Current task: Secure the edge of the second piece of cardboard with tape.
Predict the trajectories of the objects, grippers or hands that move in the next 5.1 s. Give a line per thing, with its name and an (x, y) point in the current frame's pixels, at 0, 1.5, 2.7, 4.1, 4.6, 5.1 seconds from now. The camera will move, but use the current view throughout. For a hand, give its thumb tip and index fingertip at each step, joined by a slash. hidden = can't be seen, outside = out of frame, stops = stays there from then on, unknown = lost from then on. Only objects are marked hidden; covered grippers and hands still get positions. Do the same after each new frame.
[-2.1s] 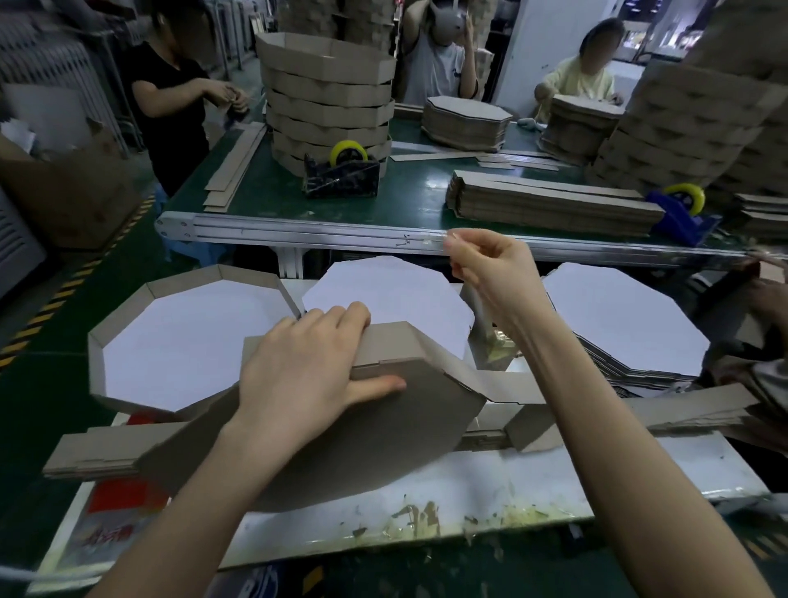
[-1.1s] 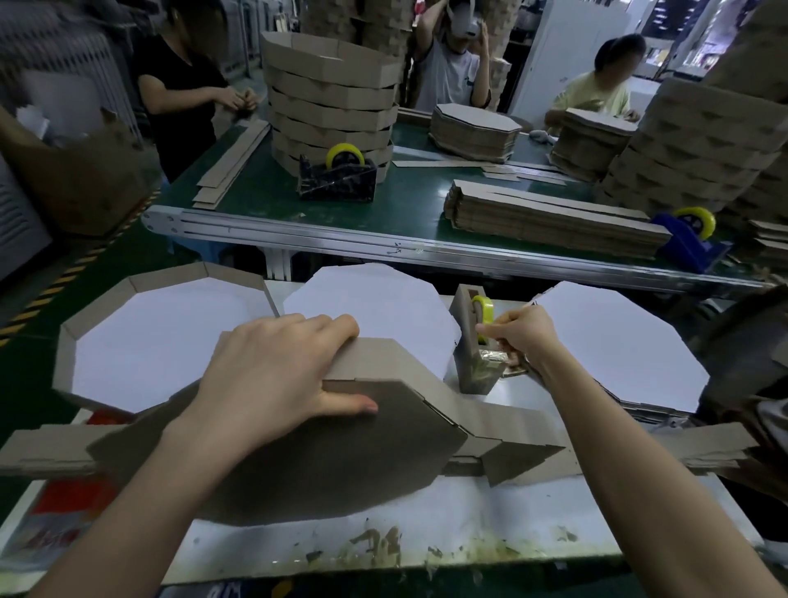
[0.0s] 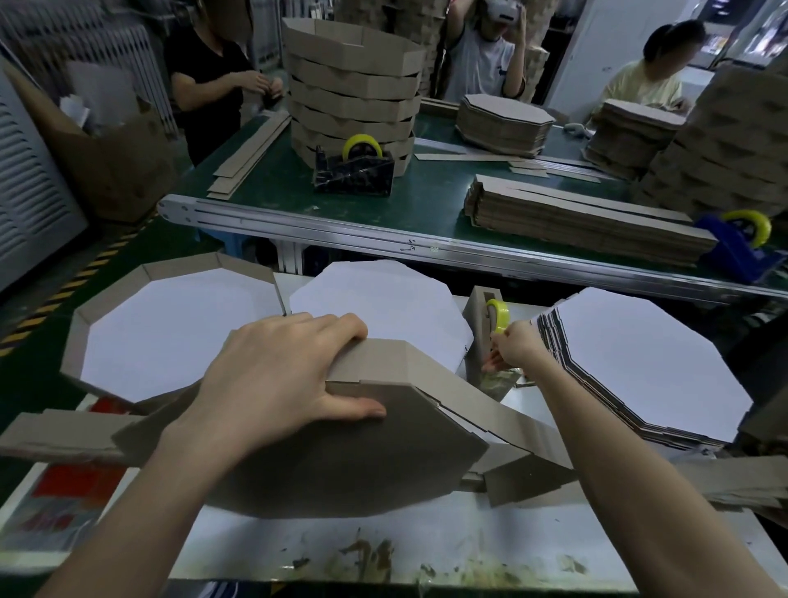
polygonal cardboard tray with side strip: (332, 441) (340, 429) (335, 430) (262, 481) (242, 476) (245, 473)
left hand: (392, 408)/(362, 340) (393, 390)/(365, 335) (392, 396)/(360, 342) (181, 470)/(189, 383) (131, 453)/(150, 386) (255, 427)/(253, 326)
right hand: (494, 335)/(493, 351) (506, 368)/(510, 372) (506, 385)/(513, 384) (301, 391)/(266, 334) (252, 384)/(219, 327) (264, 377)/(243, 317)

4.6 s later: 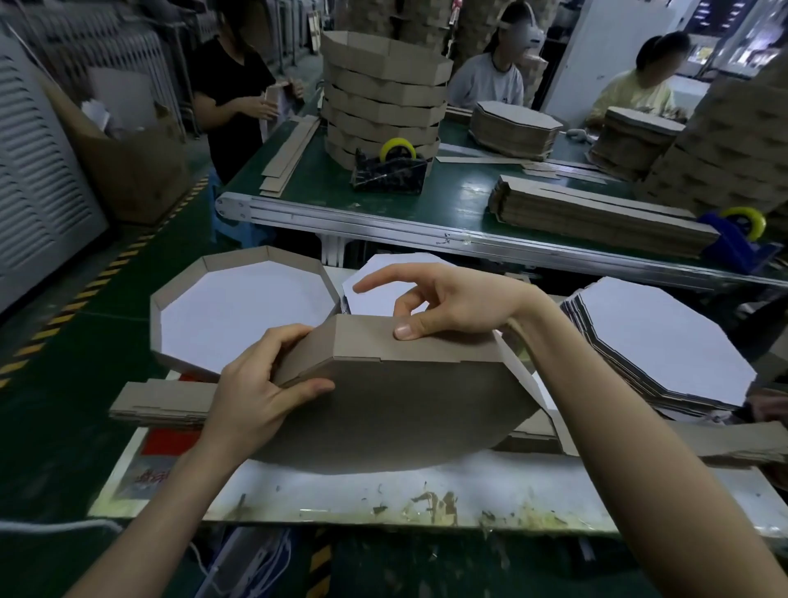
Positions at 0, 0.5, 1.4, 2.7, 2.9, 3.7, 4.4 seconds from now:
polygonal cardboard tray with side strip: (394, 397) (394, 396) (393, 389) (397, 394) (394, 394) (377, 407) (370, 399)
piece of clear tape: hidden hidden hidden (450, 271) (432, 311) (419, 339) (427, 337)
left hand: (326, 373)/(315, 331) (414, 354)/(391, 285) (403, 343)/(403, 308) (405, 339)/(420, 313) (404, 337)/(418, 316) (404, 337)/(395, 292) (403, 334)/(392, 295)
right hand: (393, 329)/(359, 288) (400, 324)/(371, 281) (445, 339)/(403, 277) (455, 274)/(448, 267) (444, 304)/(448, 245) (448, 362)/(422, 345) (450, 351)/(423, 329)

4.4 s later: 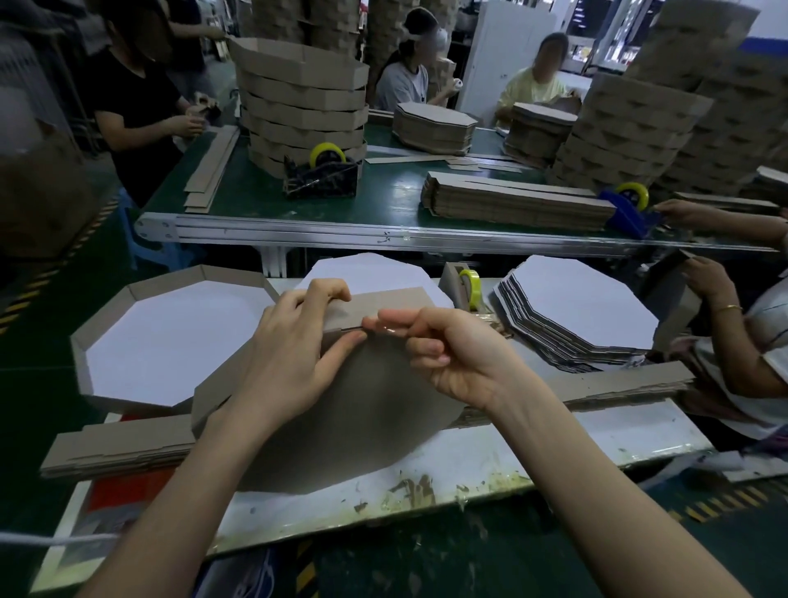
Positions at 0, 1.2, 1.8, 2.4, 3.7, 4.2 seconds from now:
polygonal cardboard tray with side strip: (339, 397) (349, 399) (349, 394) (361, 386) (379, 391) (382, 396)
left hand: (361, 329)/(345, 294) (362, 331)/(377, 306) (357, 328)/(379, 298) (384, 330)/(371, 301) (375, 367)/(326, 283) (398, 360)/(370, 277)
right hand: (408, 339)/(379, 322) (419, 311)/(418, 312) (385, 343)/(385, 342) (432, 267)/(425, 277) (413, 302)/(409, 310) (417, 306)/(411, 309)

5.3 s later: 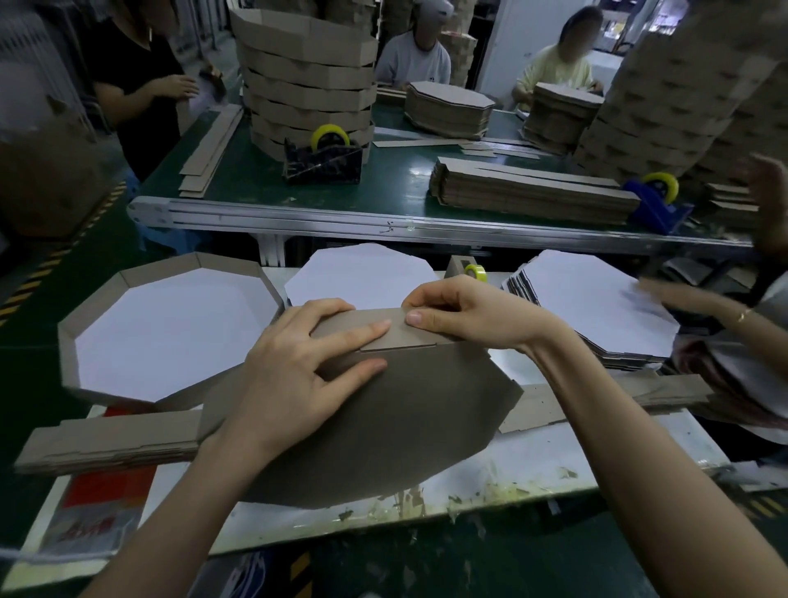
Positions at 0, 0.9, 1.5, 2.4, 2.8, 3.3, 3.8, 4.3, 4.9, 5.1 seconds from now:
polygonal cardboard tray with side strip: (363, 413) (406, 382) (423, 354) (417, 358) (406, 376) (377, 406) (368, 424) (372, 424) (378, 417) (378, 414)
piece of clear tape: hidden hidden hidden (495, 334) (444, 306) (402, 256) (408, 332) (413, 348) (418, 344) (419, 347)
left hand: (378, 358)/(385, 315) (431, 322)/(439, 300) (435, 302)/(444, 290) (421, 306)/(434, 293) (400, 316)/(414, 298) (394, 335)/(399, 311) (391, 350)/(373, 296) (391, 343)/(407, 312) (394, 338)/(416, 312) (395, 344)/(395, 302)
right hand: (408, 315)/(399, 324) (485, 319)/(490, 317) (482, 309)/(485, 311) (491, 343)/(495, 349) (449, 302)/(444, 301) (424, 263)/(403, 259) (443, 345)/(414, 336) (439, 362)/(407, 352) (490, 289)/(483, 310) (429, 292)/(419, 291)

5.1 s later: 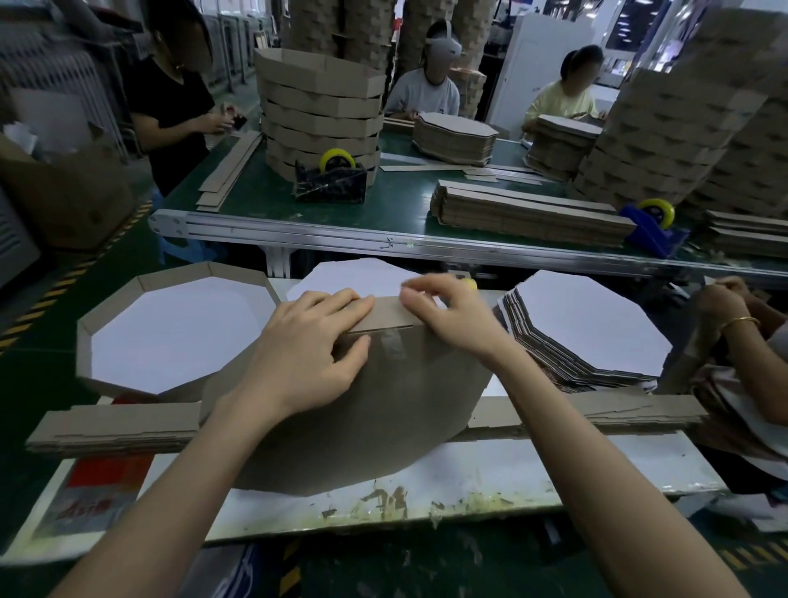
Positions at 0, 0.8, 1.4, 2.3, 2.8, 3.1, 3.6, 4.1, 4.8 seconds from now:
polygonal cardboard tray with side strip: (352, 401) (347, 396) (351, 396) (353, 396) (356, 395) (357, 394) (361, 395) (367, 380) (382, 340)
left hand: (366, 332)/(371, 298) (398, 337)/(379, 283) (442, 339)/(404, 285) (359, 345)/(352, 293) (360, 342)/(365, 300) (362, 345)/(373, 304) (366, 338)/(385, 312) (382, 327)/(399, 305) (389, 295)/(405, 278)
right hand: (405, 292)/(398, 292) (400, 290)/(396, 303) (411, 285)/(411, 311) (396, 300)/(403, 318) (405, 299)/(410, 317) (402, 299)/(406, 315) (405, 302)/(405, 318) (480, 315)/(477, 320) (475, 325)/(475, 327)

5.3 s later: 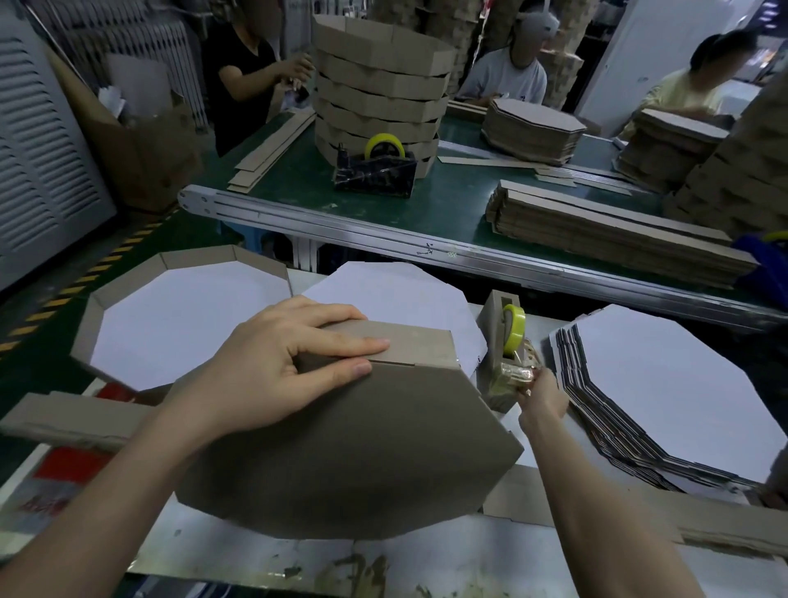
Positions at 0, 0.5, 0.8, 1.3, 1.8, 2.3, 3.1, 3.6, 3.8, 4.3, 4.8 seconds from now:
polygonal cardboard tray with side strip: (342, 434) (346, 431) (348, 430) (318, 463) (289, 517) (296, 511) (300, 485) (299, 485) (287, 498) (297, 491) (282, 517)
piece of clear tape: hidden (525, 385) (518, 396) (454, 306) (382, 348) (356, 380) (347, 323) (357, 338) (396, 303) (422, 347) (407, 393)
left hand: (370, 365)/(402, 338) (370, 364)/(400, 337) (372, 358)/(402, 332) (354, 393)/(387, 370) (338, 383)/(350, 372) (336, 370)/(330, 369) (333, 342)/(335, 352) (334, 339)/(334, 338) (349, 376)/(340, 279) (338, 394)/(360, 360) (340, 418)/(334, 357)
right hand: (533, 373)/(528, 377) (518, 392)/(521, 400) (509, 401)/(509, 410) (457, 309)/(453, 312) (404, 337)/(395, 338) (372, 386)/(364, 382) (446, 250)/(429, 294) (372, 345)/(375, 341) (406, 309)/(404, 311) (416, 304)/(411, 329) (387, 391)/(384, 401)

